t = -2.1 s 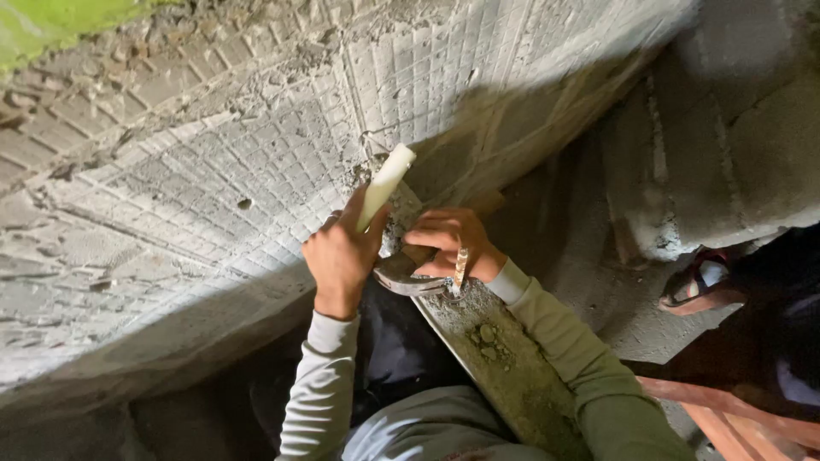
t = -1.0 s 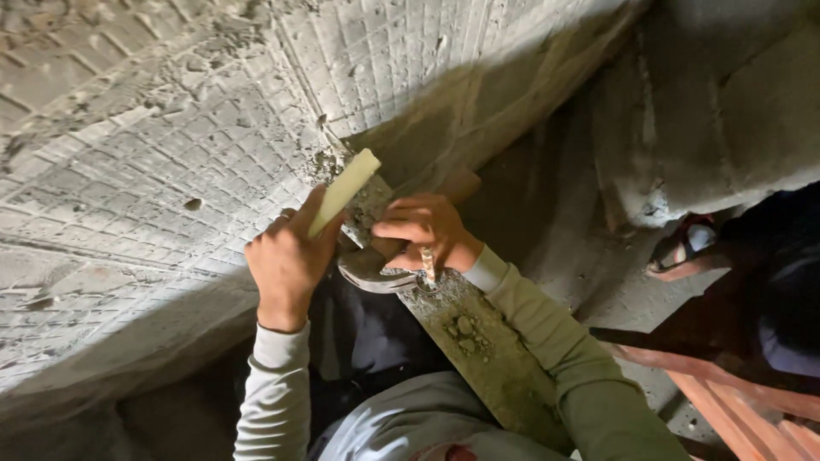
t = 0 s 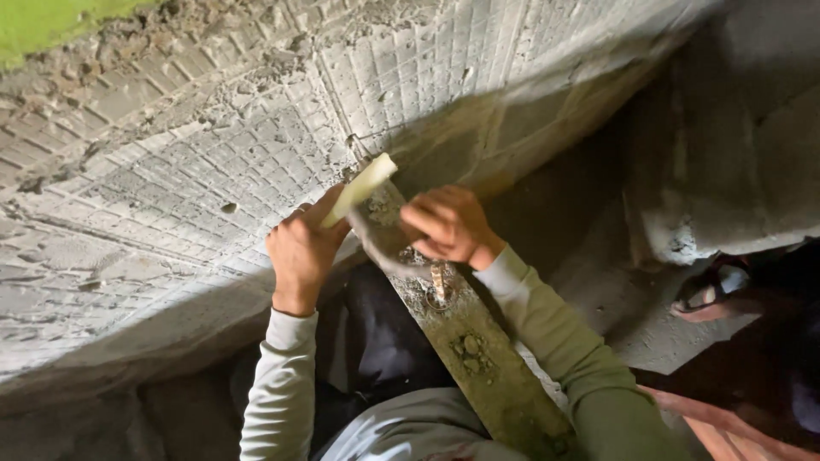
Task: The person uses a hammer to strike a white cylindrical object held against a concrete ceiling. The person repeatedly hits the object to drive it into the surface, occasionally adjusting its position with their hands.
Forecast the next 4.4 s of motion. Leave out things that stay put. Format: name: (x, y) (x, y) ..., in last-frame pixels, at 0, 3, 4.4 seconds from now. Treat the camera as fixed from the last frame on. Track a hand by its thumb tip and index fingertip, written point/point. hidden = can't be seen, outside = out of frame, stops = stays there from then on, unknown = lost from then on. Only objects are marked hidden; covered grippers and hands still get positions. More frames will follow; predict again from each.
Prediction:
claw hammer with wooden handle: (386, 241) (472, 215) (471, 216)
left hand: (356, 217)/(342, 190) (362, 196)/(341, 177) (376, 205)/(353, 185)
right hand: (415, 241)/(402, 212) (430, 203)/(441, 210) (443, 199)/(454, 201)

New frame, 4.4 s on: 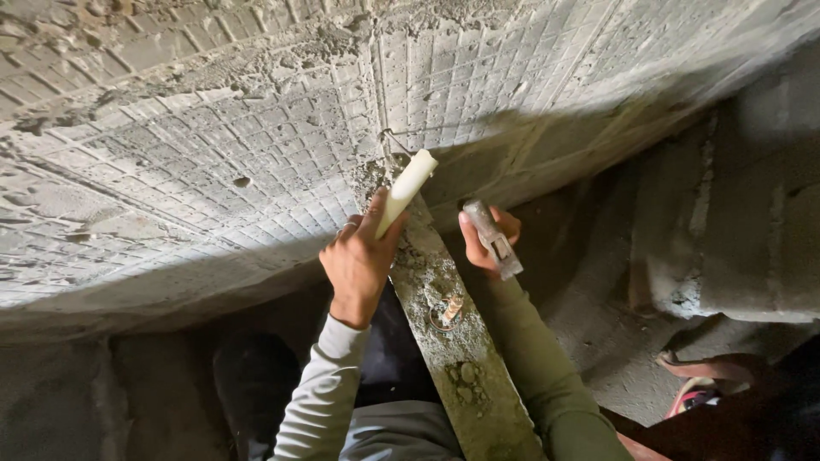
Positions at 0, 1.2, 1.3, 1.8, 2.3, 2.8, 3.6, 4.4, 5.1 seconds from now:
white plastic pipe piece: (402, 193) (409, 191) (407, 196) (411, 197) (405, 190) (410, 193) (402, 188) (404, 196) (373, 288)
claw hammer with wooden handle: (492, 238) (475, 231) (480, 231) (483, 220) (474, 228) (500, 234) (487, 210) (523, 265) (520, 259)
left hand: (405, 216)/(385, 190) (415, 221)/(393, 198) (414, 221)/(391, 197) (415, 219)/(394, 198) (410, 218)/(387, 196) (418, 224)/(396, 198) (413, 218)/(390, 199) (396, 218)/(385, 191) (375, 315)/(366, 286)
right hand: (467, 215)/(477, 219) (436, 239)/(433, 218) (450, 219)/(472, 206) (476, 216)/(465, 206) (452, 217)/(459, 217) (464, 221)/(484, 234) (432, 197)/(452, 196) (475, 249)/(485, 240) (490, 261)/(504, 253)

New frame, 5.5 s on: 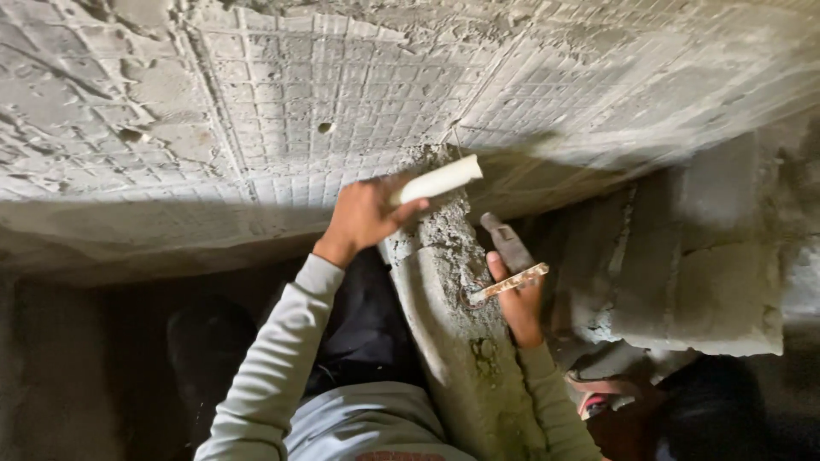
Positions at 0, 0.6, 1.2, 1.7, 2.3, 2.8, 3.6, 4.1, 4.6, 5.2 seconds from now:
white plastic pipe piece: (436, 182) (427, 162) (428, 159) (427, 155) (433, 152) (345, 201) (140, 316) (171, 310) (146, 316) (112, 306)
claw hammer with wooden handle: (511, 248) (508, 253) (502, 217) (492, 212) (487, 199) (486, 212) (404, 199) (423, 199) (391, 212) (396, 220)
left hand: (419, 208)/(413, 185) (422, 189)/(413, 177) (424, 181)/(415, 181) (423, 178)/(413, 174) (426, 179)/(415, 171) (350, 227)/(329, 207) (152, 325)/(171, 323) (176, 321)/(191, 319) (141, 317)/(163, 321) (149, 319)/(141, 322)
right hand: (486, 252)/(485, 226) (471, 253)/(483, 231) (490, 208)/(495, 193) (493, 214)/(488, 180) (474, 207)/(485, 184) (474, 226)/(484, 203) (419, 205)/(415, 169) (435, 206)/(429, 173) (405, 221)/(400, 191) (414, 206)/(418, 177)

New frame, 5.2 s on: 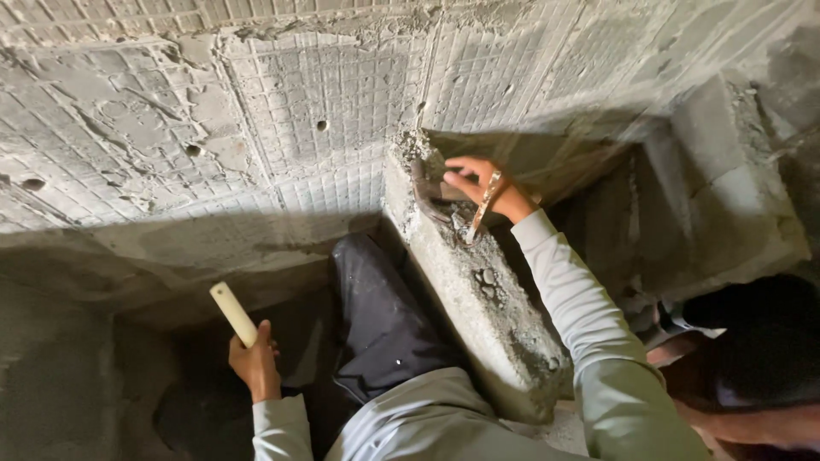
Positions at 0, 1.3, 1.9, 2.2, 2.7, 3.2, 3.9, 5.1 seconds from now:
white plastic pipe piece: (237, 318) (489, 119) (451, 117) (440, 123) (432, 132) (440, 117) (443, 118) (449, 119)
left hand: (264, 324)/(257, 330) (352, 325)/(350, 317) (346, 330)/(344, 326) (346, 330)/(345, 326) (346, 330)/(345, 328) (345, 330)/(344, 328) (352, 329)/(350, 326) (353, 328)/(350, 328)
right hand: (449, 179)/(448, 161) (480, 142)/(492, 134) (447, 137)/(460, 131) (442, 139)/(453, 134) (446, 142)/(446, 117) (438, 133)/(449, 137) (435, 136)/(452, 137) (456, 143)/(459, 131)

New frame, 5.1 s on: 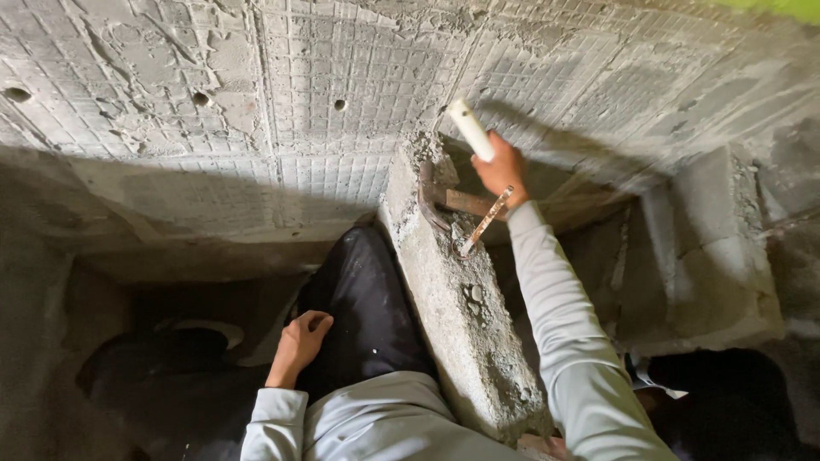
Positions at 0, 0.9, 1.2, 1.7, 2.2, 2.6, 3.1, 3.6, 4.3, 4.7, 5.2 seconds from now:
right hand: (474, 157)/(478, 146) (472, 155)/(479, 145) (473, 154)/(483, 148) (478, 147)/(486, 143) (481, 147)/(487, 140) (464, 157)/(476, 148) (472, 155)/(481, 147) (467, 158)/(477, 147) (470, 155)/(481, 147) (480, 146)/(488, 136) (494, 140)/(496, 130)

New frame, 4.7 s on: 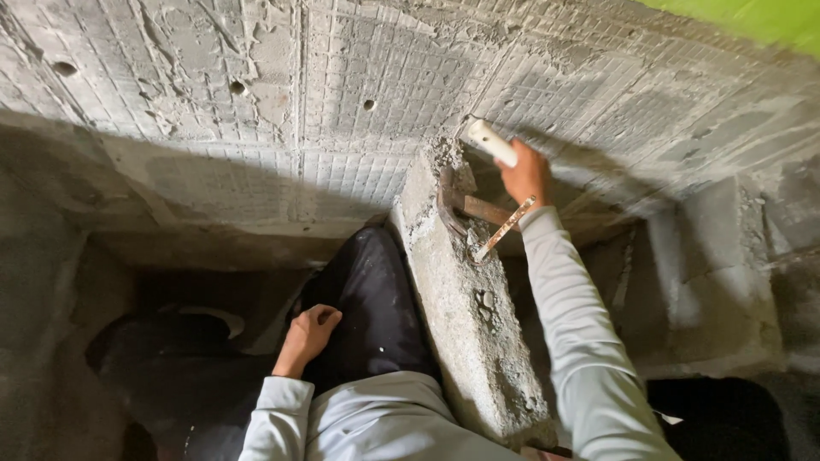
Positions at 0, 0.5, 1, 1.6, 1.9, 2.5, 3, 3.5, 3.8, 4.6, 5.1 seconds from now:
right hand: (498, 162)/(506, 152) (512, 157)/(515, 148) (508, 159)/(507, 151) (501, 167)/(503, 156) (514, 160)/(510, 152) (517, 154)/(513, 147) (514, 153)/(509, 146) (496, 167)/(503, 155) (496, 168)/(501, 159) (492, 165)/(498, 160) (487, 174)/(490, 171)

